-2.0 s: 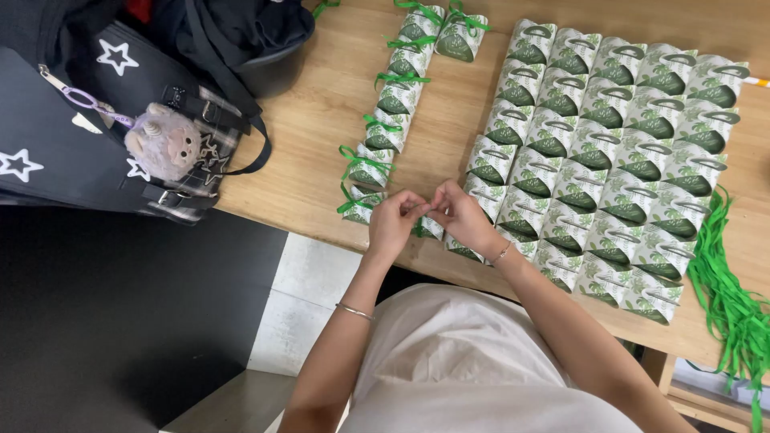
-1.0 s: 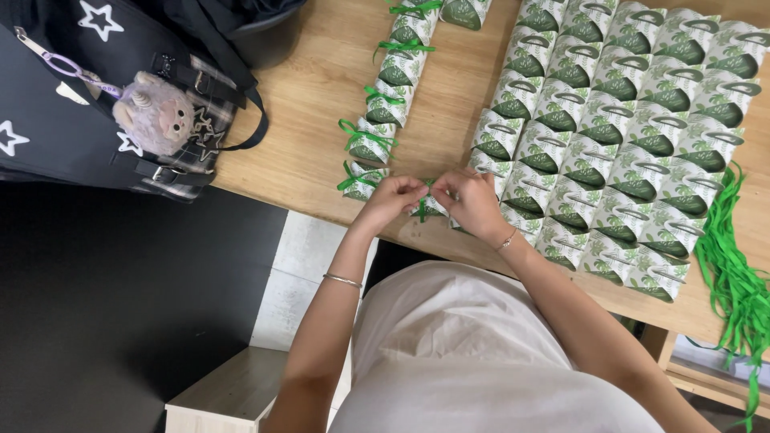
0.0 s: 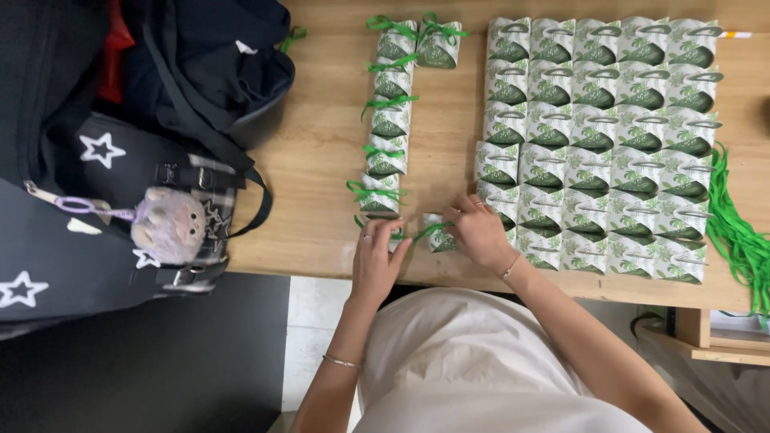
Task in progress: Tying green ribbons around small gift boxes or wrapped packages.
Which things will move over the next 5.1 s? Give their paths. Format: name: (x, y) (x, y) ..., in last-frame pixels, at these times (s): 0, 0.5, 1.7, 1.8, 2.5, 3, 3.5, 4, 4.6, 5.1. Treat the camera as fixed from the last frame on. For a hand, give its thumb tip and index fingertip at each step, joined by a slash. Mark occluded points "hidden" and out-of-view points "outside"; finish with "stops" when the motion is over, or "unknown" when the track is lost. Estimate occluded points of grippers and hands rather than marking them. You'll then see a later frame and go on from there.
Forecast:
green and white gift box: (440, 233) (440, 99) (475, 97) stops
green ribbon: (432, 229) (439, 87) (483, 84) stops
green and white gift box: (561, 271) (561, 271) (561, 271) (561, 271) (561, 271) (561, 271) (561, 271) (535, 268) (517, 264) (508, 269)
green ribbon: hidden hidden hidden hidden outside (751, 282) (682, 286) (597, 301) (517, 261) (527, 290)
left hand: (410, 241)/(399, 222) (397, 257)/(409, 225) (523, 239)/(530, 234) (546, 253)/(554, 248) (690, 289)/(694, 284) (767, 271)/(766, 274) (667, 304)/(658, 299) (532, 269)/(523, 269) (519, 273)/(511, 266) (505, 281)/(504, 275)
right hand: (447, 230)/(447, 218) (446, 95)/(447, 84) outside outside outside outside/(762, 307) (697, 271)/(690, 263) (579, 264)/(581, 265) (525, 274)/(527, 271) (516, 278)/(506, 277)

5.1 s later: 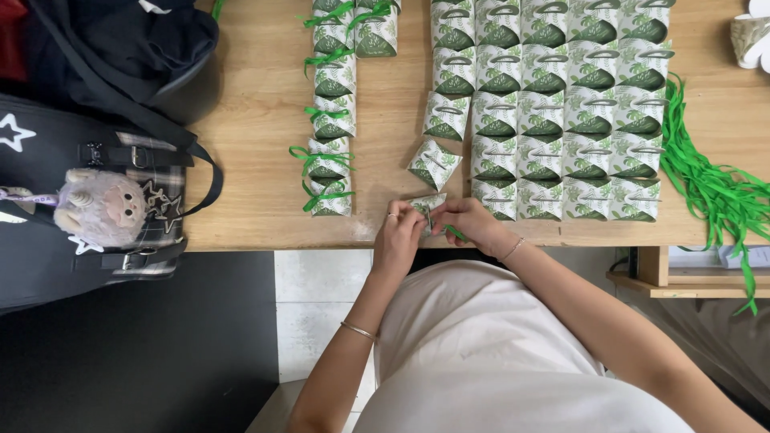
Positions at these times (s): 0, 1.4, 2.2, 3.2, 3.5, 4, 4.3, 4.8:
green and white gift box: (428, 210) (418, 218) (430, 208) (433, 209) (430, 201) (423, 195) (424, 195) (403, 199)
green ribbon: (450, 230) (428, 190) (448, 177) (438, 195) (438, 188) (425, 199) (425, 196) (408, 202)
left hand: (423, 221)/(421, 215) (418, 193)/(421, 189) (440, 179)/(442, 181) (430, 186)/(435, 195) (424, 185)/(428, 188) (344, 191)/(340, 198) (335, 207)/(332, 215) (375, 210)/(363, 183)
right hand: (438, 219)/(430, 219) (451, 179)/(442, 174) (448, 195)/(454, 164) (442, 195)/(437, 195) (448, 193)/(448, 194) (515, 214)/(517, 212) (512, 191)/(522, 192) (458, 182)/(467, 165)

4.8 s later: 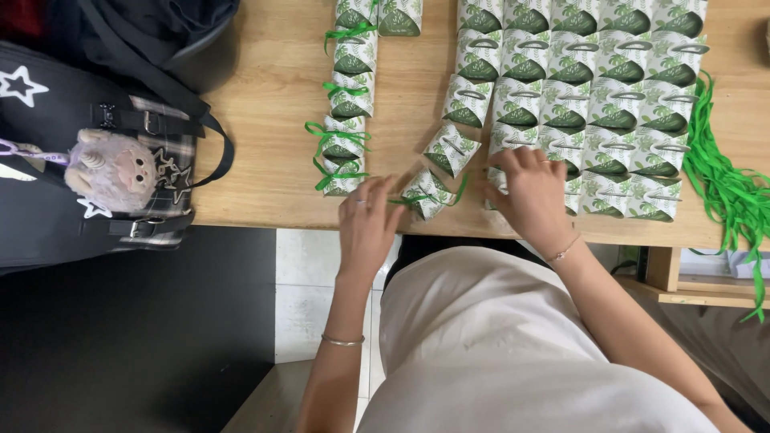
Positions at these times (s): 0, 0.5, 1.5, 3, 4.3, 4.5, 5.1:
green and white gift box: (426, 195) (427, 197) (447, 209) stops
green ribbon: (431, 198) (429, 199) (449, 206) (442, 193) (445, 204) stops
left hand: (396, 205)/(386, 177) (416, 201)/(416, 198) (432, 205)/(432, 217) (444, 196)/(438, 191) (436, 203)/(440, 208) stops
right hand: (482, 181)/(493, 165) (446, 203)/(451, 196) (469, 200)/(464, 205) (447, 206)/(452, 190) (449, 210)/(448, 208) (447, 213)/(447, 208) (453, 201)/(454, 199)

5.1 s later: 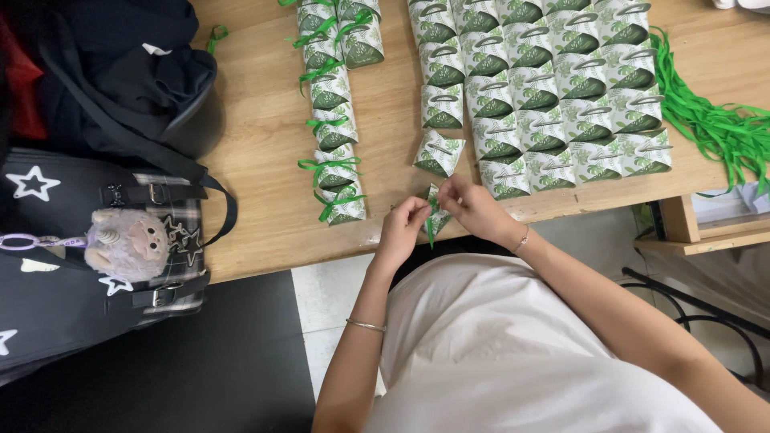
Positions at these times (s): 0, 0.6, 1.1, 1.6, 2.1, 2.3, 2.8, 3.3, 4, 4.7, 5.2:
green and white gift box: (436, 212) (437, 213) (441, 215) (429, 243) (381, 78) (386, 81) (376, 79) stops
green ribbon: (433, 208) (437, 208) (443, 209) (426, 214) (388, 69) (393, 69) (376, 61) stops
green and white gift box: (439, 154) (439, 154) (439, 154) (439, 154) (439, 154) (439, 154) (439, 154) (439, 154) (439, 155) (426, 181) (436, 175)
green ribbon: hidden hidden hidden hidden hidden hidden hidden hidden outside (537, 166) (450, 193)
left hand: (429, 209)/(427, 208) (423, 216)/(420, 209) (425, 215)/(409, 203) (421, 224)/(416, 215) (369, 69)/(373, 64) (381, 72)/(381, 50) (559, 172)/(556, 160) (562, 204)/(536, 192) (488, 161)/(466, 135) (439, 177)/(429, 182) (424, 179)/(424, 176)
right hand: (441, 199)/(442, 197) (453, 200)/(459, 197) (467, 207)/(474, 200) (511, 219)/(509, 214) (552, 193)/(550, 188) (572, 193)/(569, 188) (708, 119)/(705, 120) (664, 74)/(668, 76) outside (474, 166)/(477, 160) (441, 179)/(436, 180)

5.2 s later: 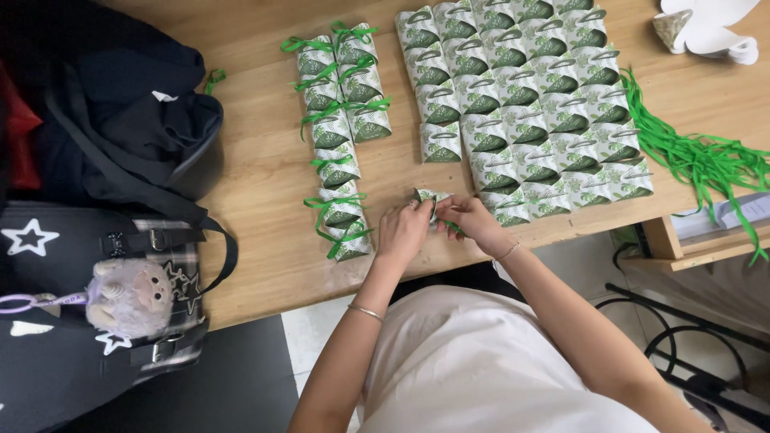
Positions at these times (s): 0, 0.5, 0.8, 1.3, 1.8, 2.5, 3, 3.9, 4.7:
green ribbon: (450, 225) (433, 206) (441, 207) (441, 209) (435, 192) (427, 204) (420, 201) (432, 206) (437, 205)
left hand: (425, 213)/(424, 210) (386, 206)/(385, 211) (409, 202)/(408, 207) (416, 198)/(417, 190) (427, 204)/(427, 201) (418, 203)/(404, 193) (417, 199)/(409, 197) (376, 199)/(362, 200) (436, 213)/(432, 196)
right hand: (441, 212)/(436, 213) (478, 211)/(479, 210) (469, 205)/(460, 202) (453, 209)/(440, 196) (447, 196)/(442, 197) (431, 218)/(425, 197) (429, 205)/(430, 196) (500, 209)/(503, 212) (448, 212)/(444, 192)

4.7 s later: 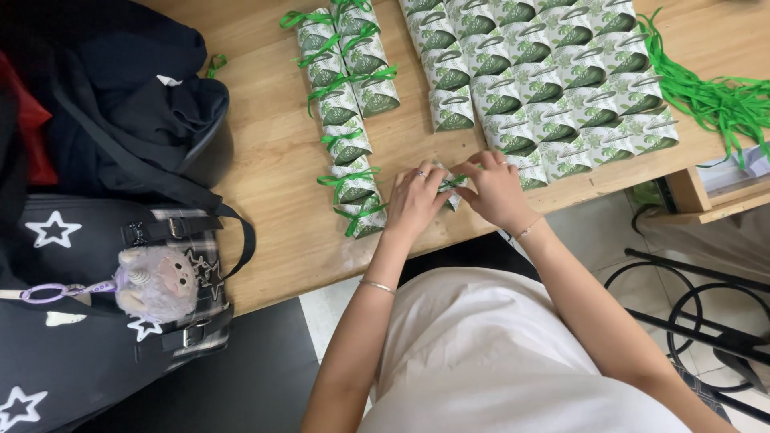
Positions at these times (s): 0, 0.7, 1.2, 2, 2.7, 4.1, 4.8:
left hand: (449, 191)/(445, 174) (426, 190)/(423, 198) (438, 177)/(443, 173) (445, 182)/(439, 176) (446, 174)/(435, 168) (445, 175)/(441, 172) (440, 172)/(441, 173)
right hand: (461, 189)/(456, 169) (466, 181)/(457, 188) (458, 173)/(451, 172) (453, 176)/(448, 171) (452, 179)/(452, 166) (455, 171)/(457, 166) (463, 180)/(473, 178)

